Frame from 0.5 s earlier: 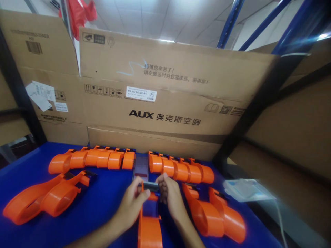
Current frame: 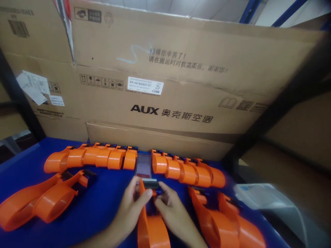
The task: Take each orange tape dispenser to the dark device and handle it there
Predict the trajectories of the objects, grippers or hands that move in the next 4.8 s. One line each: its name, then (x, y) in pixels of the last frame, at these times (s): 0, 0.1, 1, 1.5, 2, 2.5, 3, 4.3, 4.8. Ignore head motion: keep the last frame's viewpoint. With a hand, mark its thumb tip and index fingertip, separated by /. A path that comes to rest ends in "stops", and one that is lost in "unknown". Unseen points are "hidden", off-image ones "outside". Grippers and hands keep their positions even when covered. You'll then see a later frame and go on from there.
orange tape dispenser: (152, 224) (151, 222) (148, 225) (144, 224) (133, 210) (126, 211) (128, 215) (138, 226) (136, 222)
small metal blade: (150, 180) (150, 179) (149, 179) (149, 175) (139, 167) (137, 171) hidden (143, 179) (141, 176)
left hand: (151, 188)/(150, 184) (151, 187)/(150, 183) (149, 184)/(144, 185) (145, 180)/(147, 177) (133, 170)/(137, 173) (130, 170)/(131, 175) (134, 171)/(132, 176) (146, 184)/(145, 186) (143, 179)/(143, 182)
right hand: (154, 196)/(150, 189) (153, 196)/(154, 199) (157, 196)/(158, 209) (153, 194)/(155, 200) (161, 184)/(160, 187) (147, 210)/(143, 206) (143, 226)/(146, 231) (151, 194)/(148, 180) (149, 195)/(149, 175)

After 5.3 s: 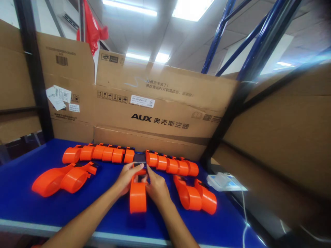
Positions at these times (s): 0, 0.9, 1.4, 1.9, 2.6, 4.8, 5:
orange tape dispenser: (138, 192) (137, 196) (132, 188) (133, 190) (132, 192) (125, 177) (127, 179)
left hand: (143, 164)/(142, 166) (143, 166)/(143, 169) (136, 159)/(135, 163) (138, 160)/(137, 163) (139, 161)/(141, 161) (126, 152)/(128, 152) unknown
right hand: (147, 177)/(145, 163) (147, 175)/(145, 169) (152, 175)/(150, 179) (150, 185)/(149, 180) (151, 171)/(148, 164) (138, 197)/(132, 193) (140, 196)/(134, 194)

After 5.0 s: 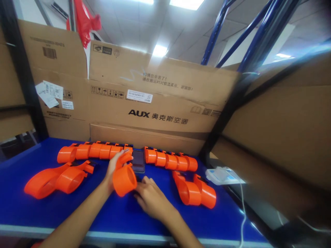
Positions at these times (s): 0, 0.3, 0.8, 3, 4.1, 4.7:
orange tape dispenser: (125, 177) (128, 180) (131, 189) (135, 171) (93, 185) (93, 185)
orange tape dispenser: (72, 178) (72, 178) (72, 178) (72, 178) hidden (150, 165)
small metal blade: hidden hidden (138, 160) hidden (150, 189) (150, 189)
right hand: (138, 194)/(133, 191) (138, 200)/(133, 198) (140, 160)/(139, 160) (136, 178)/(143, 160) (111, 185)/(112, 172) (150, 153)/(150, 148)

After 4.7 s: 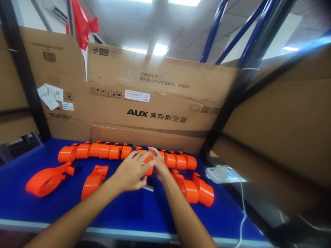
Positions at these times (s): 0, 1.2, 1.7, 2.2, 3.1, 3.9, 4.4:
orange tape dispenser: (147, 163) (136, 177) (136, 177) (133, 175) (127, 170) (134, 186) (136, 186)
small metal blade: hidden (139, 151) (139, 153) (137, 150) (133, 146) (137, 156) (137, 157)
left hand: (146, 176)/(158, 161) (137, 156)/(137, 153) (138, 156)/(139, 153) unknown
right hand: (147, 152)/(148, 147) (143, 163)/(143, 165) (144, 164)/(142, 165) (140, 166)/(142, 162) (144, 160)/(142, 157) (143, 166)/(142, 157) (143, 165)/(140, 156)

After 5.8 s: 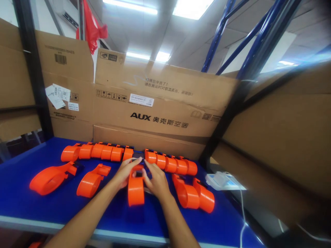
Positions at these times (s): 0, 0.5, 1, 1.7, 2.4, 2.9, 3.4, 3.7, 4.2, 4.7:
orange tape dispenser: (136, 187) (131, 190) (132, 186) (134, 190) (124, 176) (132, 192) (137, 188) (136, 186) (130, 186) (126, 175)
small metal blade: hidden (140, 159) hidden hidden hidden (144, 164) (146, 161) (148, 160) (151, 165) hidden
left hand: (142, 158)/(141, 162) (142, 158)/(141, 163) (138, 155)/(138, 159) (141, 158)/(141, 163) (125, 146)/(133, 157) (142, 158)/(141, 164) (146, 165)/(145, 160) (143, 161)/(142, 159) (140, 160)/(140, 159) (128, 151)/(127, 158)
right hand: (145, 171)/(144, 160) (155, 163)/(150, 166) (152, 173)/(152, 172) (144, 168)/(142, 160) (142, 176)/(140, 174) (146, 164)/(144, 163) (150, 162)/(149, 161) (152, 162)/(151, 162) (156, 168)/(155, 169) (153, 186)/(153, 188)

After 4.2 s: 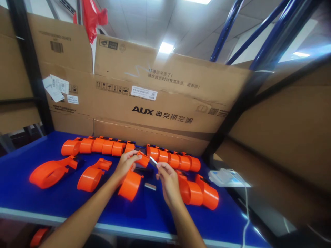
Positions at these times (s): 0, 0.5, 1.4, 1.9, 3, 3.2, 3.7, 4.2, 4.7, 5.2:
orange tape dispenser: (131, 180) (126, 170) (129, 171) (148, 178) (114, 171) (107, 175) (97, 173) (97, 178) stops
orange tape dispenser: (130, 147) (130, 147) (130, 147) (130, 147) (130, 147) (130, 147) (130, 147) (131, 151) (134, 147) (152, 172)
small metal blade: (151, 186) (151, 186) (144, 174) hidden hidden hidden (146, 175) (146, 175) (146, 175) hidden
left hand: (141, 156)/(142, 154) (129, 146)/(128, 153) (134, 148)/(132, 153) (145, 156)/(140, 152) (111, 183)/(119, 159) (100, 186)/(110, 165) (92, 183)/(104, 158) (128, 159)/(139, 143) (129, 155)/(142, 141) (147, 168)/(148, 146)
right hand: (158, 164)/(156, 164) (155, 182)/(154, 184) (149, 175)/(146, 174) (148, 178)/(150, 166) unknown

